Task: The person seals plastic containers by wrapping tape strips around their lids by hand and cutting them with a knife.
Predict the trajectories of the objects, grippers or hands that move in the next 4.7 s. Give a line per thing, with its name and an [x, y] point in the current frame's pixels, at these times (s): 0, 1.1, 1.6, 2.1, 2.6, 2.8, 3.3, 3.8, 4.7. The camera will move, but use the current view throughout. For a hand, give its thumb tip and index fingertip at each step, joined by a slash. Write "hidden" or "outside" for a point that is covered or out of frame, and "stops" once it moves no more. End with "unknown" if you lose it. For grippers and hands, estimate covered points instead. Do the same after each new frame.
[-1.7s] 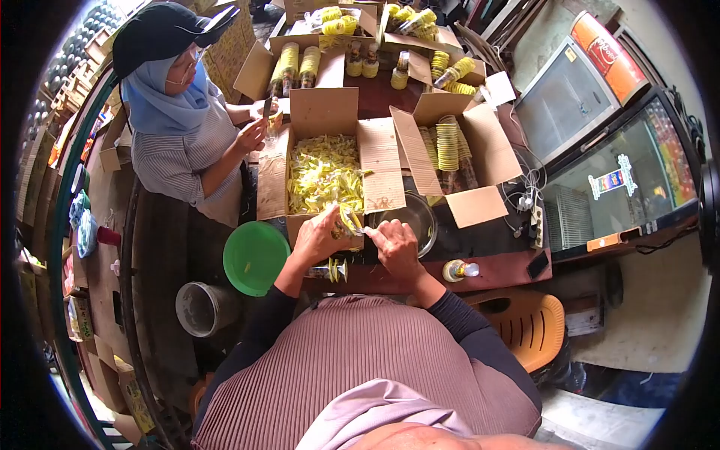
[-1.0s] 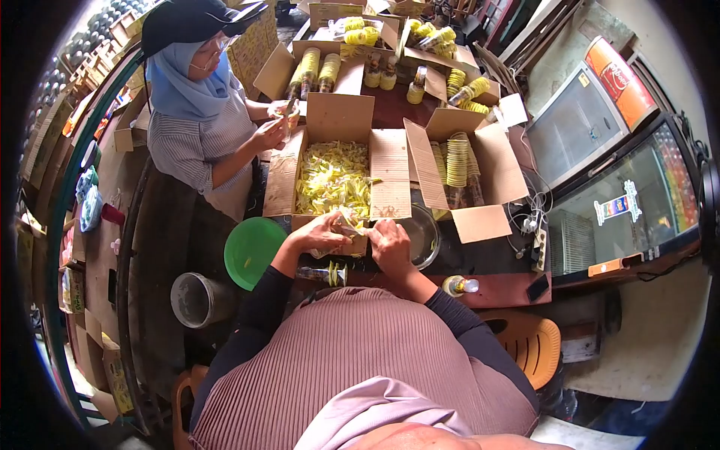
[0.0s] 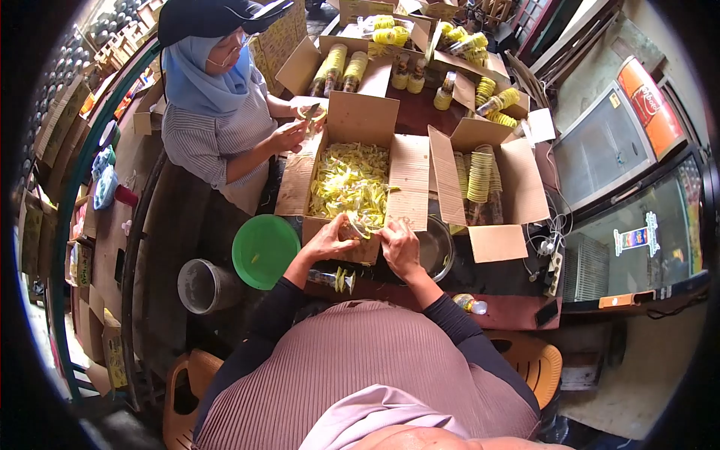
small metal knife: [375, 231] [379, 227] [378, 230] [382, 230] [383, 233] [385, 231] [387, 232] [385, 227] [399, 213]
left hand: [359, 246]/[352, 220] [363, 238]/[356, 217] [364, 233]/[363, 223] [362, 238]/[356, 220] [367, 242]/[362, 232] [366, 244]/[362, 225] [365, 243]/[364, 225] [357, 241]/[367, 236] [369, 247]/[366, 225]
right hand: [380, 236]/[380, 234] [383, 232]/[383, 230] [385, 237]/[382, 235] [387, 235]/[387, 233] [387, 240]/[384, 237] [389, 237]/[387, 235] [392, 239]/[389, 235] [387, 234]/[387, 232] [403, 223]/[405, 219]

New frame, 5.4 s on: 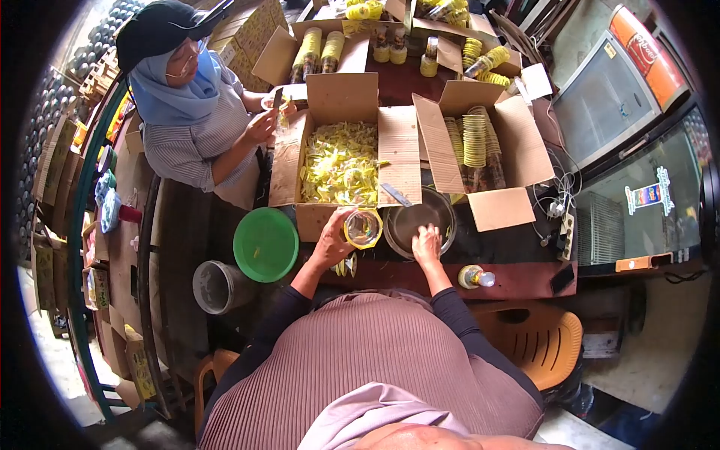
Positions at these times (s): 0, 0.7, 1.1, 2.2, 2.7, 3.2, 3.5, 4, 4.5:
clear plastic cup with yellow rim: [362, 227] [348, 237] [343, 242] [322, 211] [340, 230] [345, 210] [344, 213] [343, 216] [337, 211]
small metal knife: [396, 195] [396, 195] [396, 195] [378, 190] [351, 204] [349, 213] [348, 211] [344, 210] [341, 209]
left hand: [363, 241]/[355, 210] [365, 253]/[347, 224] [352, 252]/[343, 230] [324, 222]/[320, 200] [338, 211]/[336, 210] [347, 216]/[345, 210] [348, 219]/[347, 212] [345, 218]/[345, 213] [336, 213]/[338, 208]
right hand: [414, 237]/[419, 231] [416, 240]/[415, 234] [418, 236]/[419, 229] [397, 200]/[400, 196] [371, 214]/[372, 210] [368, 224]/[367, 216] [367, 220]/[366, 214] [361, 218]/[361, 212] [359, 217]/[359, 211]

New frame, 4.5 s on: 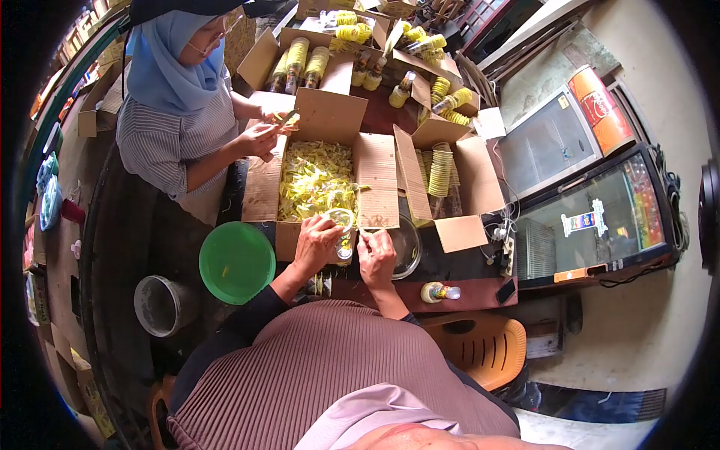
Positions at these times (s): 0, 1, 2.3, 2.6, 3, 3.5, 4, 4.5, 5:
small metal knife: [360, 232] [353, 231] [354, 225] [345, 223] [349, 225] [352, 228] [345, 225] [352, 227] [353, 228]

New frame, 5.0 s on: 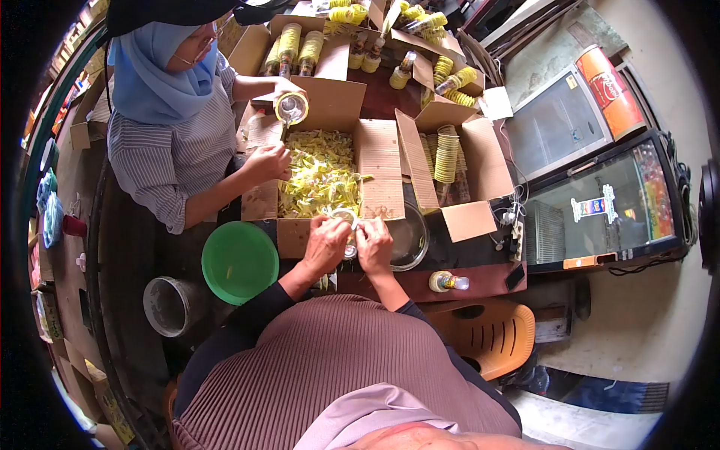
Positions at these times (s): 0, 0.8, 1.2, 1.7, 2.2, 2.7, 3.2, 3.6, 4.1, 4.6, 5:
small metal knife: [356, 224] [359, 227] [364, 225] [354, 226] [354, 229] [361, 226] [364, 214] [359, 227] [363, 226] [370, 226] [372, 226]
left hand: [348, 233]/[347, 235] [345, 231]/[344, 230] [340, 235]/[343, 232] [343, 232]/[342, 230] [340, 224]/[337, 224] [342, 231]/[342, 231] [344, 236]/[347, 234] [339, 225]/[340, 219] [349, 233]/[349, 231] [348, 243]/[354, 237] [348, 241]/[353, 236]
right hand: [359, 229]/[360, 224] [362, 239]/[362, 229] [367, 234]/[368, 231] [357, 233]/[357, 228] [358, 237]/[358, 230] [363, 235]/[363, 230] [365, 221]/[367, 219] [361, 233]/[362, 230] [364, 229]/[365, 225] [372, 229]/[373, 227] [375, 233]/[375, 229]

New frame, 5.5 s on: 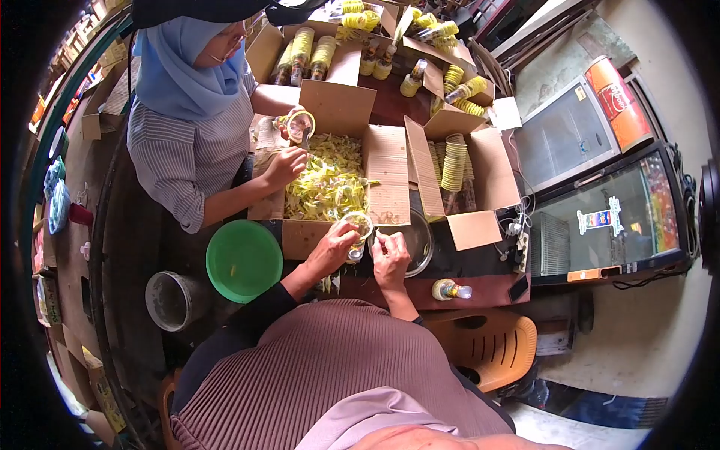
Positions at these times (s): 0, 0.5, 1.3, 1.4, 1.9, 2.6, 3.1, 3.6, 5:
clear plastic cup with yellow rim: [357, 234] [356, 227] [350, 231] [350, 233] [343, 224] [351, 234] [374, 252] [418, 249] [450, 289]
small metal knife: [377, 236] [373, 227] [378, 232] [374, 232] [377, 242] [378, 285] [381, 286] stops
left hand: [353, 244]/[356, 240] [359, 241]/[344, 205] [355, 245]/[346, 219] [352, 245]/[348, 221] [349, 238]/[337, 212] [352, 252]/[347, 212] [371, 272]/[371, 230] [370, 258]/[371, 232] [334, 240]/[336, 230]
right hand: [378, 241]/[379, 238] [376, 243]/[378, 238] [379, 238]/[379, 232] [377, 239]/[377, 232] [384, 251]/[386, 247] [381, 294]/[387, 288] [401, 260]/[377, 255] [435, 256]/[442, 250] [456, 290]/[468, 286]

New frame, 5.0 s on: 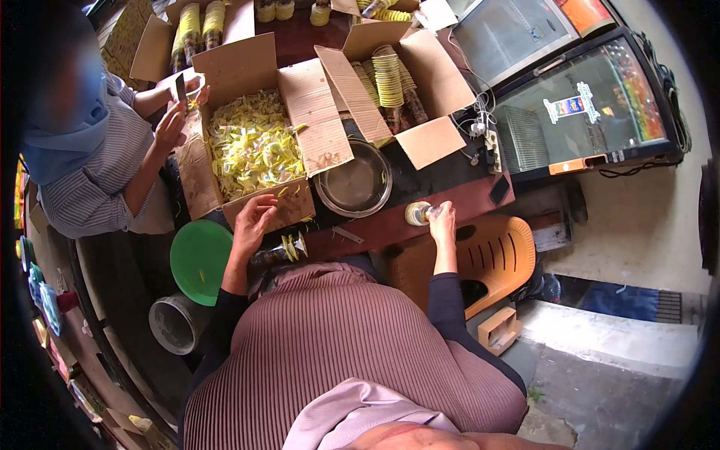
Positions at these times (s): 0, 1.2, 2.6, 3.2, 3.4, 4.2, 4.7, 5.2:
small metal knife: [348, 235] [348, 235] [340, 232] [337, 230] [326, 184] [275, 173] [275, 161] [269, 158]
clear plastic cup with yellow rim: [297, 245] [305, 242] [279, 201] [260, 186] [265, 182] [235, 178] [240, 182] [234, 182]
left hand: [273, 209]/[272, 196] [289, 257]/[295, 236] [293, 222]/[278, 192] [290, 205]/[268, 169] [290, 197]/[267, 165] [268, 178]/[251, 164] [269, 183]/[267, 165] [256, 183]/[263, 176]
right hand: [430, 213]/[441, 205] [313, 250]/[314, 243] [348, 240]/[351, 235] [345, 236]/[349, 230] [338, 194]/[335, 187] [300, 178]/[287, 167] [291, 160]/[280, 157] [287, 158]/[277, 152]

